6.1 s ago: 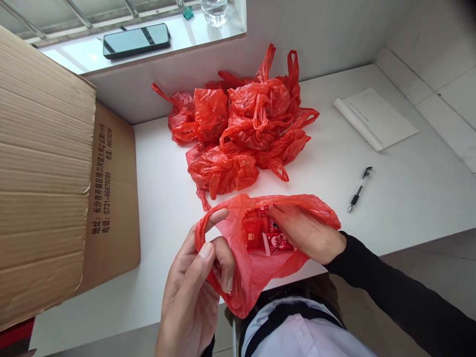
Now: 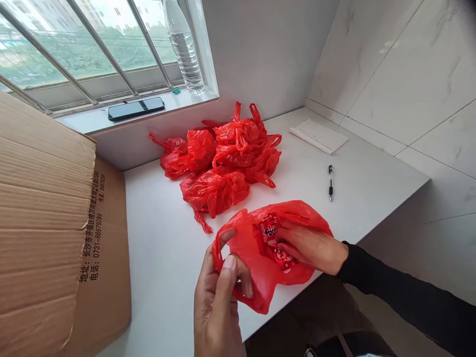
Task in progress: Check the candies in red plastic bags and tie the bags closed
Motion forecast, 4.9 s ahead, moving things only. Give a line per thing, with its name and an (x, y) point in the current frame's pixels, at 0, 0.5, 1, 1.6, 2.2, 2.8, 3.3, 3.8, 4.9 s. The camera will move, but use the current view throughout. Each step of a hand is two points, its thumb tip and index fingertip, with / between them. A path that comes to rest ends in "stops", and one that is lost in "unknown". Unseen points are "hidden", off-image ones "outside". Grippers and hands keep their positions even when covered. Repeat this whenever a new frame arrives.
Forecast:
red plastic bag of candies: (268, 250) (267, 237) (279, 230) (276, 215) (253, 159) (258, 136) (259, 161) (262, 175) (265, 173)
left hand: (232, 255)/(232, 234) (232, 243)/(227, 226) (251, 243)/(261, 242) (228, 192)/(241, 181) (164, 145)/(174, 141) (196, 150)/(196, 139) (209, 145)/(216, 141) (251, 167)/(252, 186) (251, 156)/(249, 163)

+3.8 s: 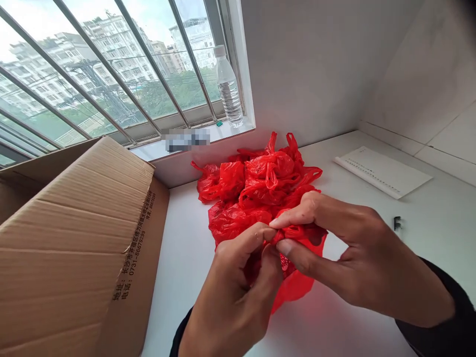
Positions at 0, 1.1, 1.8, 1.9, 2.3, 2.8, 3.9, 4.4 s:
red plastic bag of candies: (290, 268) (294, 263) (290, 281) (283, 278) (279, 275) (277, 265) (247, 255) (238, 248)
left hand: (278, 246)/(276, 275) (279, 230)/(278, 232) (293, 242)/(295, 278) (278, 231)/(288, 269) (276, 231)/(286, 245) (253, 238)/(276, 217) (215, 227)/(236, 208) (166, 206)/(184, 223)
right hand: (283, 247)/(276, 238) (301, 210)/(303, 220) (292, 238)/(273, 213) (289, 230)/(273, 215) (287, 235)/(287, 240) (271, 226)/(258, 230) (277, 227)/(283, 236) (275, 235)/(285, 244)

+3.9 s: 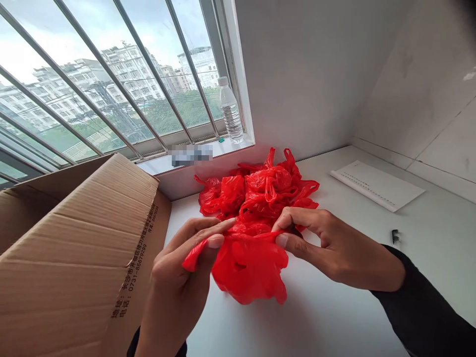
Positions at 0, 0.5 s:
red plastic bag of candies: (249, 266) (241, 260)
left hand: (220, 239)/(239, 222) (176, 219)/(190, 235)

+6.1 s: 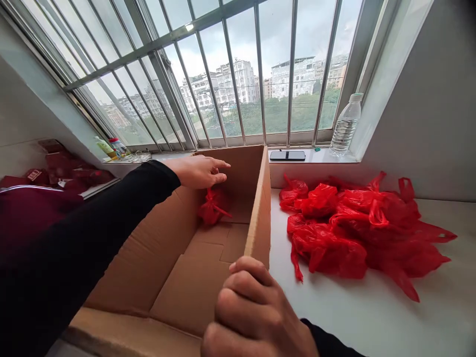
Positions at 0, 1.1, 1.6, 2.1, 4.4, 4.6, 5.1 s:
red plastic bag of candies: (370, 208) (370, 208) (370, 208) (400, 220) outside outside outside
large open cardboard box: (190, 253) (205, 211) (212, 201) stops
left hand: (224, 177)/(226, 170) (269, 159)/(266, 157) unknown
right hand: (205, 322)/(217, 352) (213, 292)/(223, 256) (379, 186)/(384, 180) (446, 215)/(435, 206) (463, 318)/(434, 306) outside/(467, 331) outside

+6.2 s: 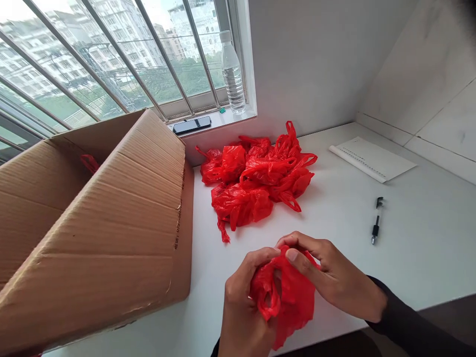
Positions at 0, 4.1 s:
red plastic bag of candies: (286, 296) (91, 187)
left hand: (285, 279)/(285, 261) (82, 141)/(84, 140)

